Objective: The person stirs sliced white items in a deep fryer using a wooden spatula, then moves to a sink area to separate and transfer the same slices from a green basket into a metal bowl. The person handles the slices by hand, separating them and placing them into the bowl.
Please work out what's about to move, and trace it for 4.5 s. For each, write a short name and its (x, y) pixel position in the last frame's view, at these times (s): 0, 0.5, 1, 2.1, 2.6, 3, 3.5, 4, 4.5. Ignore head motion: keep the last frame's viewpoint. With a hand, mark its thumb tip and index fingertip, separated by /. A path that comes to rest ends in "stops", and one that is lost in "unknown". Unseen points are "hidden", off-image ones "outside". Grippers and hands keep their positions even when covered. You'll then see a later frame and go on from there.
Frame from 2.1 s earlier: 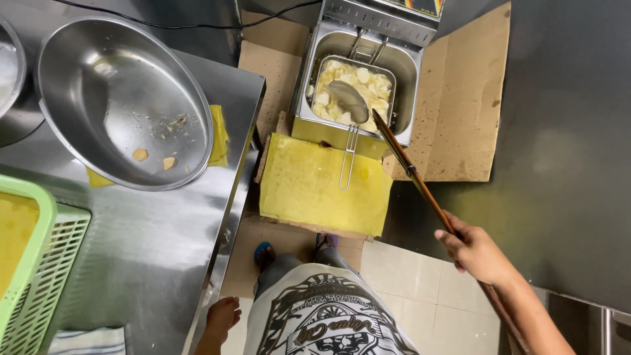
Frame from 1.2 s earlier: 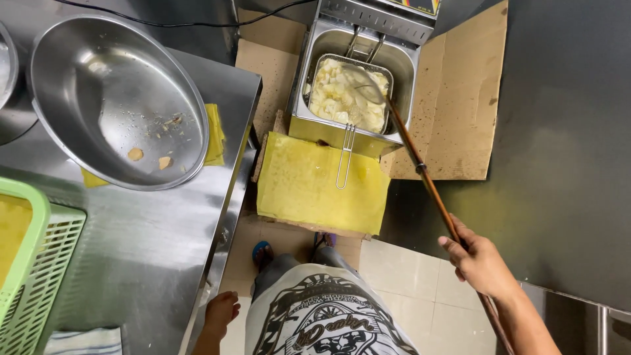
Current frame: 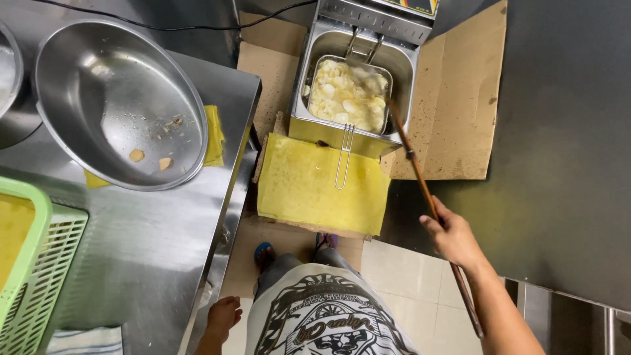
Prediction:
wooden-handled mesh skimmer: (420, 179) (416, 180) hidden (110, 145) (110, 145) (110, 145) hidden hidden hidden
left hand: (238, 299)/(239, 296) (238, 298)/(239, 297) (211, 269)/(217, 267) (207, 286)/(211, 270) (319, 301)/(323, 281) outside/(420, 347) outside (581, 350)/(575, 343) outside/(622, 322)
right hand: (427, 220)/(430, 196) (425, 217)/(425, 219) unknown

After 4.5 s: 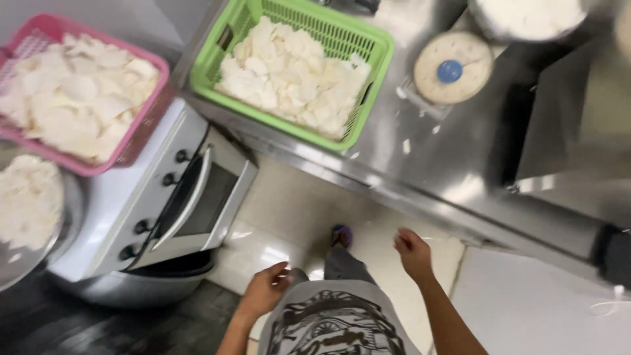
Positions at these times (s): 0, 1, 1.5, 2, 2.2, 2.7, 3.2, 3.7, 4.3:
handful of white slices: hidden hidden hidden hidden (283, 73) (294, 69) (295, 55) (302, 36) (301, 39)
left hand: (291, 278)/(288, 264) (268, 75)/(260, 65) (262, 91)/(250, 78) (267, 77)/(253, 72) (274, 70)/(264, 59) (292, 81)/(284, 66) (297, 58)/(290, 50) (288, 23)/(290, 37) (293, 25)/(290, 41)
right hand: (397, 238)/(399, 231) (318, 121)/(324, 117) (293, 88)/(312, 92) (301, 77)/(317, 96) (298, 63)/(310, 84) (296, 62)/(301, 70) (298, 72)/(299, 76) (320, 38)/(307, 42) (318, 33)/(304, 38)

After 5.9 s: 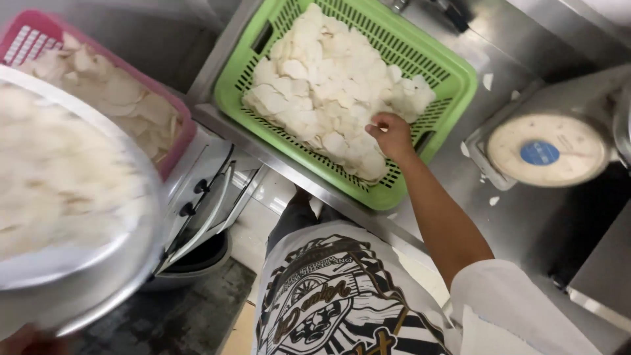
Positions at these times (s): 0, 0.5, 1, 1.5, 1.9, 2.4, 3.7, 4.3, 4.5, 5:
round steel bowl of broken slices: (59, 202) (436, 180) (488, 233) (481, 226) stops
left hand: (21, 329)/(21, 316) (366, 201)/(364, 195) (428, 227)/(423, 205) (319, 146)/(315, 133) (312, 134)/(308, 115) (317, 120)/(325, 111) (361, 194)/(366, 196) (373, 197)/(369, 198) (366, 205)/(370, 199) (439, 214)/(469, 203)
right hand: (368, 125)/(375, 117) (496, 239)/(496, 216) (516, 288)/(521, 282) (435, 181)/(448, 171) (346, 149)/(373, 137) (337, 137)/(339, 137) (464, 215)/(475, 219) (386, 231)/(396, 212) (379, 232)/(387, 217) (440, 235)/(443, 225)

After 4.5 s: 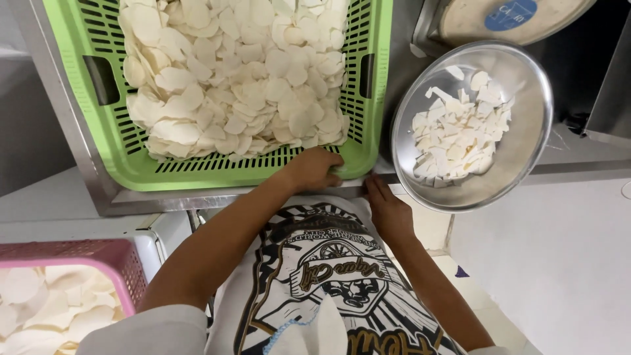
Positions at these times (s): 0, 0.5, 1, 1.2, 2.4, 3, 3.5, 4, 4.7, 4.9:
small stack of white slices: hidden hidden hidden hidden (279, 115) (247, 143) (240, 134) (240, 136) (278, 118) (236, 96)
left hand: (342, 179)/(343, 165) (418, 164)/(445, 139) (235, 128)/(219, 111) (234, 129)/(214, 110) (278, 113)/(275, 107) (252, 138)/(248, 131) (242, 134)/(237, 127) (243, 131)/(241, 127) (268, 110)/(273, 97) (221, 91)/(228, 96)
right hand: (370, 195)/(369, 177) (430, 179)/(429, 168) (357, 137)/(359, 129) (306, 113)/(307, 100) (313, 107)/(305, 99) outside unknown

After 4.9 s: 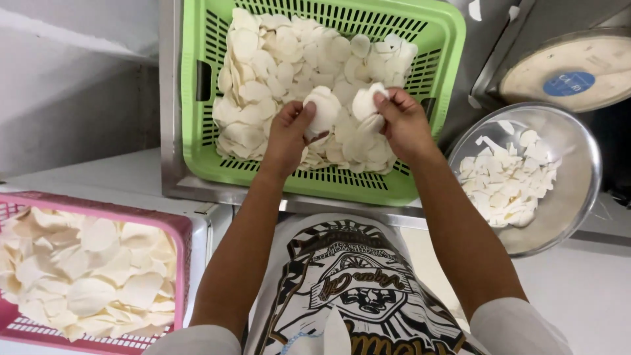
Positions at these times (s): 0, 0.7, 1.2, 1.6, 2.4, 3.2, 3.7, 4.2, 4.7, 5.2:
small stack of white slices: (320, 110) (315, 85) (295, 118) (298, 119) (297, 115) hidden hidden hidden hidden hidden
left hand: (310, 104)/(312, 109) (323, 99)/(312, 88) (306, 126)/(296, 120) (314, 130)/(305, 121) (309, 123)/(301, 116) (300, 106)/(296, 96) (294, 97)/(293, 97) (310, 130)/(310, 131) (263, 135)/(270, 130) (261, 137)/(253, 131)
right hand: (374, 95)/(374, 95) (368, 123)/(370, 112) (362, 147)/(361, 146) (453, 146)/(458, 140) (358, 123)/(360, 112) (517, 154)/(523, 145) (412, 126)/(411, 117) (344, 121)/(344, 121) (353, 103)/(358, 90) (283, 123)/(289, 105)

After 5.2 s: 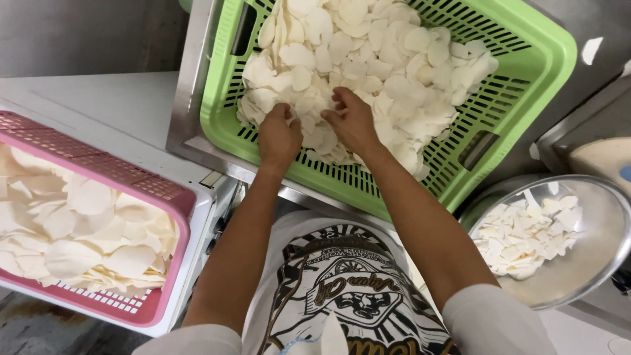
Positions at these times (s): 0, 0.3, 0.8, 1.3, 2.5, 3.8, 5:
handful of white slices: hidden hidden hidden hidden hidden (387, 122) (389, 99)
left hand: (294, 118)/(287, 107) (288, 107)/(285, 99) (289, 97)/(286, 98) (521, 253)/(545, 253) (336, 134)/(336, 127) (366, 137)/(371, 102) (375, 120)/(363, 95)
right hand: (325, 110)/(336, 90) (302, 89)/(310, 77) (355, 101)/(353, 99) (533, 213)/(513, 212) (471, 112)/(482, 107) (396, 124)/(411, 117) (369, 120)/(377, 98)

